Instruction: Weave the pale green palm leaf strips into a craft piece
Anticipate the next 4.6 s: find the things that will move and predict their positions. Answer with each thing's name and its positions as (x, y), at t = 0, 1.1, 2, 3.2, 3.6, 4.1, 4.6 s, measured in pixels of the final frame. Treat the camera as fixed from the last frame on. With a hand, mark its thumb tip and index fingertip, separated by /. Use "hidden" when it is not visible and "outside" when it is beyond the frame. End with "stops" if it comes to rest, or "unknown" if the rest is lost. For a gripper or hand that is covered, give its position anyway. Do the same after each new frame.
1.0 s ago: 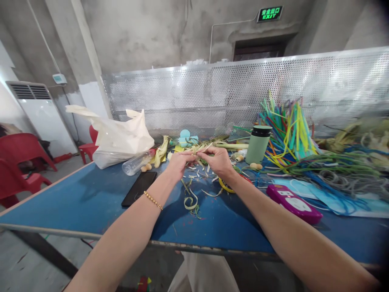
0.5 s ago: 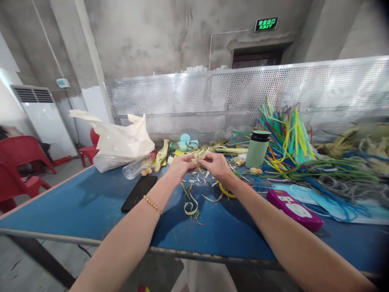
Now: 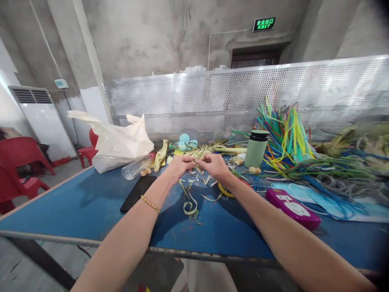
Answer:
left hand: (198, 165)/(199, 164) (200, 165)/(201, 160) (196, 160)/(191, 163) (190, 159)/(191, 158) (191, 161)/(191, 161) (198, 162)/(193, 168) (202, 170)/(196, 174)
right hand: (197, 162)/(199, 166) (199, 161)/(202, 165) (198, 162)/(201, 169) (194, 160)/(190, 159) (195, 159)/(189, 158) (197, 157)/(196, 161) (199, 160)/(201, 163)

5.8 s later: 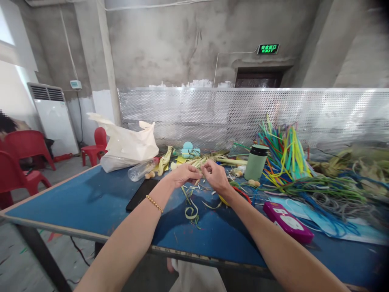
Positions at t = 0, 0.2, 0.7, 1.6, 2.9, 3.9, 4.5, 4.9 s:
left hand: (206, 177)/(199, 180) (207, 176)/(201, 179) (203, 180)/(200, 178) (198, 174)/(196, 173) (199, 179)/(197, 178) (203, 174)/(202, 167) (204, 175)/(199, 155) (203, 174)/(202, 175)
right hand: (202, 168)/(204, 171) (203, 168)/(204, 170) (202, 168)/(204, 171) (215, 160)/(211, 162) (199, 170)/(198, 172) (201, 168)/(202, 172) stops

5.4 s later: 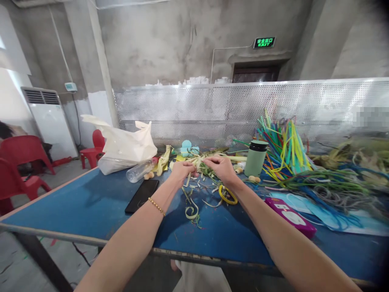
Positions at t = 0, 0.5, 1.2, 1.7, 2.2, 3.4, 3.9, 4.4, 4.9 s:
pale green woven palm leaf piece: (198, 165) (200, 167) (201, 168) (201, 168) (201, 170) (201, 169) (204, 170) (205, 170) (197, 165)
left hand: (198, 169)/(196, 168) (201, 170)/(198, 169) (201, 172)/(200, 173) (201, 172)/(201, 173) (202, 173)/(201, 174) (204, 174)/(202, 174) (206, 179)/(205, 177) (208, 179)/(207, 178) (199, 166)/(195, 165)
right hand: (204, 161)/(202, 162) (204, 169)/(204, 172) (204, 171)/(205, 174) (203, 170)/(205, 173) (205, 170)/(206, 175) (204, 163)/(204, 168) (202, 165)/(203, 168) (206, 159)/(206, 163) (201, 167)/(202, 168)

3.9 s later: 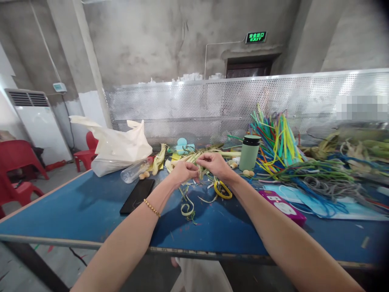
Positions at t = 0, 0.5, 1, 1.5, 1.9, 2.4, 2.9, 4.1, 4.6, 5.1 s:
pale green woven palm leaf piece: (199, 167) (199, 167) (191, 163) (194, 163) (196, 162) (193, 161) (195, 161) stops
left hand: (201, 175)/(200, 173) (202, 176)/(201, 174) (193, 163)/(190, 162) (198, 164)/(193, 163) (198, 164)/(196, 163) (195, 164)/(191, 161) (196, 162)/(192, 161) (194, 165)/(191, 164) (193, 164)/(193, 164) (194, 167)/(193, 167)
right hand: (196, 162)/(198, 164) (200, 156)/(200, 159) (195, 164)/(196, 165) (198, 164)/(197, 165) (200, 164)/(200, 167) (198, 160)/(196, 160) (198, 160)/(201, 162) (199, 161)/(200, 164) (196, 161)/(196, 165) (205, 155)/(203, 157)

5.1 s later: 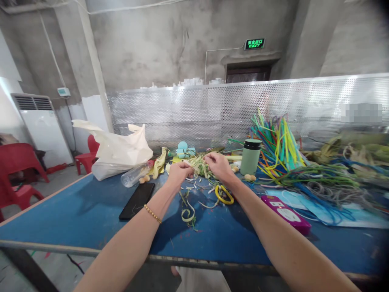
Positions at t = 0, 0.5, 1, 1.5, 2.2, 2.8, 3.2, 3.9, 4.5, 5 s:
pale green woven palm leaf piece: (196, 166) (199, 170) (201, 173) (198, 169) (200, 168) (197, 170) (198, 173) (198, 172) (198, 171) (190, 170)
left hand: (194, 171)/(193, 172) (203, 180)/(200, 182) (207, 184)/(204, 185) (199, 174)/(196, 175) (201, 170)/(197, 173) (203, 176)/(196, 178) (207, 181)/(196, 182) (206, 181)/(198, 183) (205, 177)/(199, 179) (193, 166)/(190, 167)
right hand: (205, 159)/(203, 161) (197, 168)/(198, 170) (197, 163)/(198, 166) (198, 167)/(202, 174) (198, 168)/(199, 172) (197, 167)/(198, 171) (194, 170)/(197, 174) (194, 169)/(200, 173) (196, 163)/(198, 168) (189, 173)/(197, 182)

